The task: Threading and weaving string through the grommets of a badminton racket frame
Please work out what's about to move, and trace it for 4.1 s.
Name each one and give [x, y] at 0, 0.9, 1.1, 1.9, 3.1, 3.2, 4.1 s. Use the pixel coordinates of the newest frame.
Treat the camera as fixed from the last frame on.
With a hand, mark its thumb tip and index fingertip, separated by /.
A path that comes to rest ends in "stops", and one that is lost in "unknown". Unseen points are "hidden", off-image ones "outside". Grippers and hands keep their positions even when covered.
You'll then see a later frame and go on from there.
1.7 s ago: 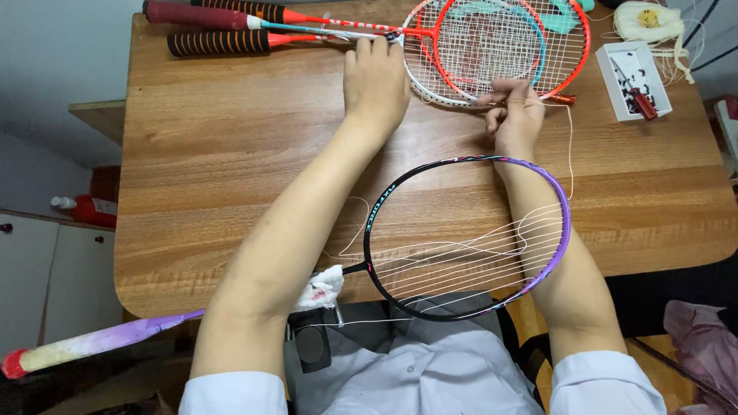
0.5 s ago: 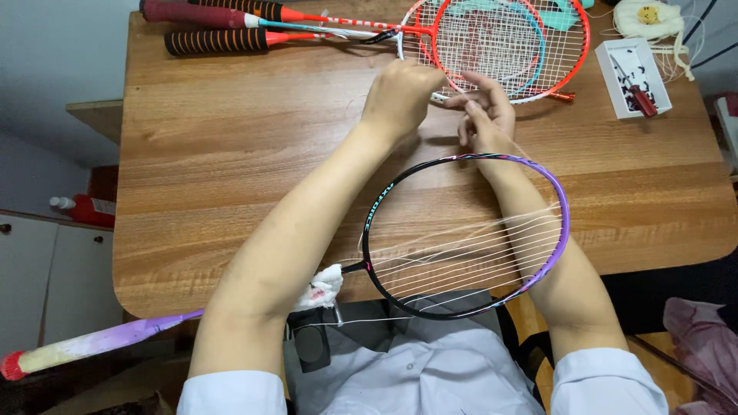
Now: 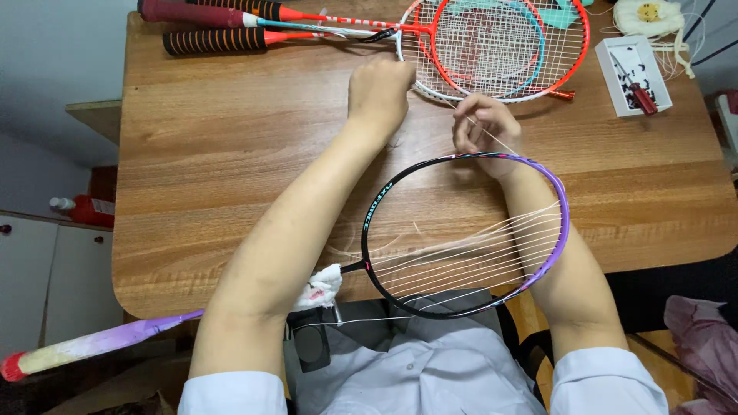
white racket string: [496, 139] [484, 157] [519, 167] [502, 138] [500, 138] [499, 136] [512, 142]
left hand: [389, 87]/[406, 81] [479, 104]/[497, 99] [500, 131]/[500, 134] [469, 109]/[470, 105] [426, 82]/[439, 72] [455, 94]/[472, 90] [476, 119]/[478, 113]
right hand: [476, 117]/[459, 117] [472, 104]/[465, 102] [475, 100]/[466, 99] [474, 91]/[465, 90] [453, 105]/[451, 118] [455, 106]/[459, 121] [467, 98]/[470, 81]

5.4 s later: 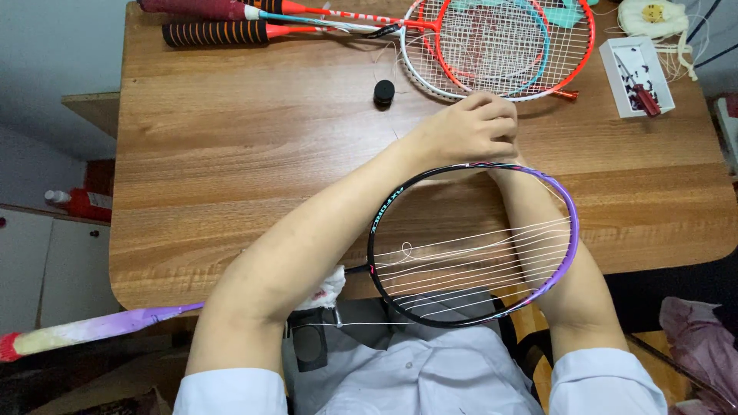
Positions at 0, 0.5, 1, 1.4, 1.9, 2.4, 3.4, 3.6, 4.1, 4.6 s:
white racket string: [525, 168] [514, 153] [512, 140] [513, 149] [491, 158] [466, 111] [511, 186] [511, 186] [500, 181] [508, 197]
black and purple badminton racket: [371, 267] [371, 267] [371, 267] [371, 267] [371, 267] [365, 253] [369, 261] [366, 260] [364, 260] [369, 267]
left hand: [520, 139]/[511, 145] [497, 126]/[496, 127] [485, 100]/[481, 107] [457, 102]/[460, 104] [449, 114]/[455, 97] [474, 81]/[475, 85] [501, 161]/[500, 166] [505, 149]/[502, 156] [501, 111]/[485, 138] [526, 128]/[509, 150]
right hand: [479, 88]/[479, 114] [486, 86]/[478, 108] [490, 87]/[486, 115] [478, 114]/[482, 134] [452, 116]/[452, 131] [442, 126]/[440, 129] [447, 164]/[448, 167] [449, 178]/[449, 180] [451, 190]/[450, 191] [439, 173]/[437, 174]

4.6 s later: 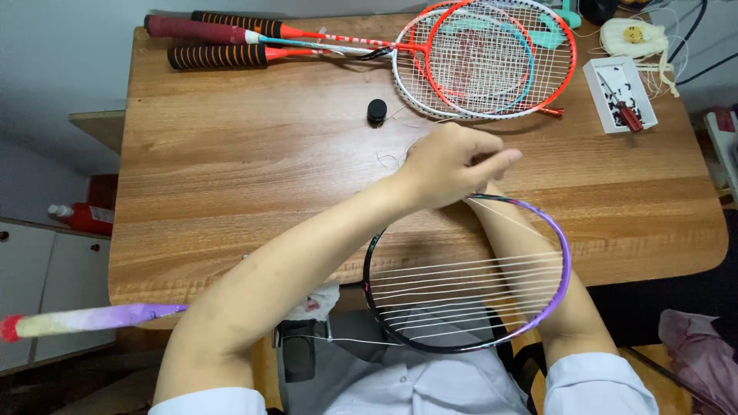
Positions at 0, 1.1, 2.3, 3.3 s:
white racket string: [502, 216] [495, 201] [467, 172] [448, 179]
left hand: [514, 153]/[499, 173] [365, 120]/[377, 126] [385, 125]/[385, 128] [382, 134]/[382, 140]
right hand: [435, 191]/[433, 192] [421, 150]/[419, 158] [457, 112]/[447, 122] [439, 134]/[441, 110]

